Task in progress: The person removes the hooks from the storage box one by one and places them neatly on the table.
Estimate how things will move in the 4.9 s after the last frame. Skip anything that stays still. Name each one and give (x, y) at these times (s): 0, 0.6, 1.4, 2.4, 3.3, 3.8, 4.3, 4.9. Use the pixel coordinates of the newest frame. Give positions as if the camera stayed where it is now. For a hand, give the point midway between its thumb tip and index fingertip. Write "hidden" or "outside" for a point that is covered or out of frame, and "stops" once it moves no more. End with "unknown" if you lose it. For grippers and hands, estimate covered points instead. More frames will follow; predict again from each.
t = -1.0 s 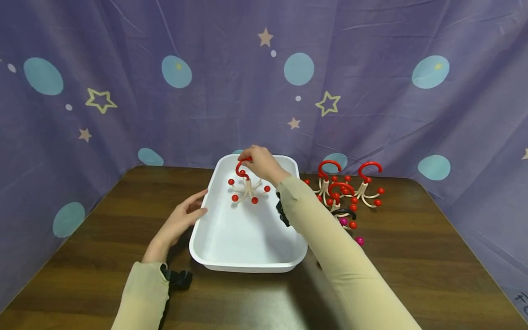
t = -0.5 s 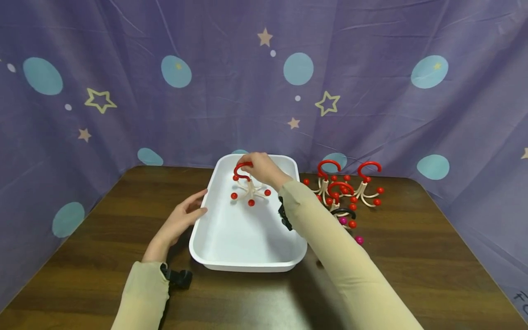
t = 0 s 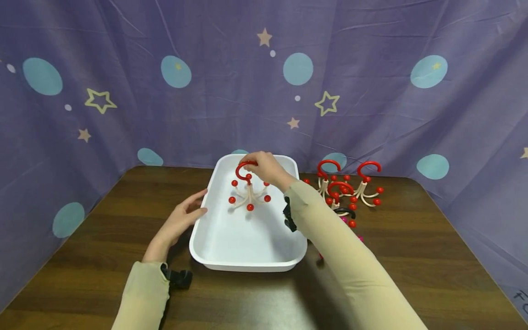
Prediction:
cream multi-prong hanger with red hook: (249, 189) (249, 184) (270, 161) (328, 161) (379, 174) (385, 193) (385, 208) (376, 218)
right hand: (235, 166) (237, 159) (262, 128) (329, 121) (385, 136) (388, 161) (386, 179) (377, 194)

